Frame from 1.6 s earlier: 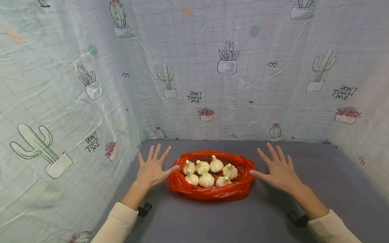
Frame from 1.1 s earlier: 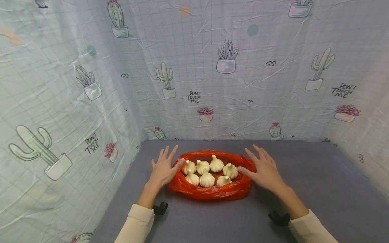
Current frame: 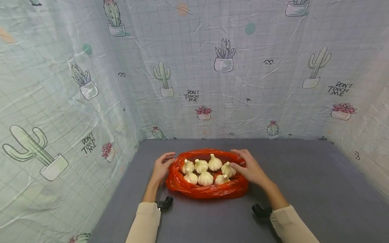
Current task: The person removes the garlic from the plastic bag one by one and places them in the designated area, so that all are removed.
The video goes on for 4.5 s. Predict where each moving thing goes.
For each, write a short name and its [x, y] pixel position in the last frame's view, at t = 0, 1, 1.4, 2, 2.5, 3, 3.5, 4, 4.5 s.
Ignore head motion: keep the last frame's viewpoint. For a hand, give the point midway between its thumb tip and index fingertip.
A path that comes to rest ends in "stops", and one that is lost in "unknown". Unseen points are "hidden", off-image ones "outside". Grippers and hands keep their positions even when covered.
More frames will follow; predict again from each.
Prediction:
white garlic bulb: [229, 169] [228, 169] [228, 169] [228, 169] [230, 168] [236, 159] [247, 154] [256, 153] [262, 156]
right hand: [229, 158] [227, 165] [227, 169] [227, 171] [228, 169] [235, 160] [246, 154] [255, 153] [261, 156]

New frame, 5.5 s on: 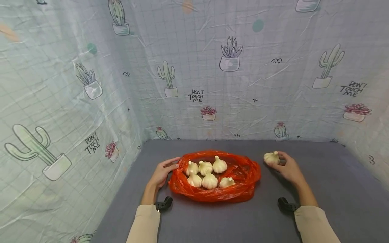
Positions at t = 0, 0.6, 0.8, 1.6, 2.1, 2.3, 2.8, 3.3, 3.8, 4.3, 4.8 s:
right hand: [271, 158] [270, 159] [271, 159] [271, 158] [276, 148] [270, 146] [238, 159] [225, 176] [223, 182] [222, 184] [222, 180]

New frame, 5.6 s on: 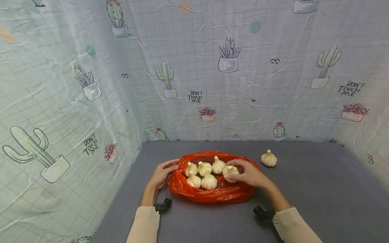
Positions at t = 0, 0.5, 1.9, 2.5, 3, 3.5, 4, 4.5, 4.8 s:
white garlic bulb: [230, 173] [239, 166] [279, 153] [284, 158] [285, 161] stops
right hand: [225, 172] [235, 164] [277, 149] [283, 154] [283, 157] [283, 158] [284, 158] [285, 156] [285, 149]

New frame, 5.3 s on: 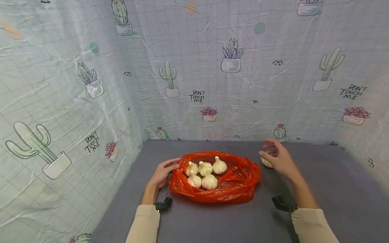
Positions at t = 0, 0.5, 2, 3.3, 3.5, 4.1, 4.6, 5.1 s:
white garlic bulb: [219, 166] [219, 166] [219, 166] [221, 170] [220, 170] [221, 167] [226, 164] [239, 165]
right hand: [261, 146] [233, 160] [218, 167] [218, 172] [217, 171] [220, 168] [225, 166] [238, 166]

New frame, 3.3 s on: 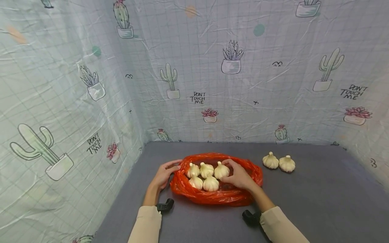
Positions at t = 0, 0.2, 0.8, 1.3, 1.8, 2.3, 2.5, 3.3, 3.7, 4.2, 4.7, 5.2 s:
white garlic bulb: [222, 171] [221, 171] [223, 168] [227, 165] [241, 166] [252, 167] [257, 165] [273, 162] [274, 165] [274, 168] [273, 171] [274, 171]
right hand: [219, 173] [219, 172] [221, 169] [226, 167] [239, 167] [252, 167] [257, 164] [272, 162] [273, 165] [274, 169] [273, 171] [274, 172]

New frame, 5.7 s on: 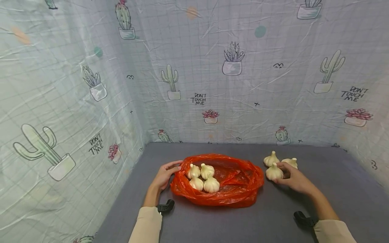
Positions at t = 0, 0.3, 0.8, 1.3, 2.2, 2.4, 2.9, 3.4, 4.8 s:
white garlic bulb: [211, 185] [211, 185] [211, 185] [211, 185] [211, 185] [211, 185] [211, 185] [211, 185] [216, 176]
right hand: [274, 174] [274, 173] [275, 168] [257, 166] [216, 174] [212, 174] [209, 180] [210, 185] [215, 177]

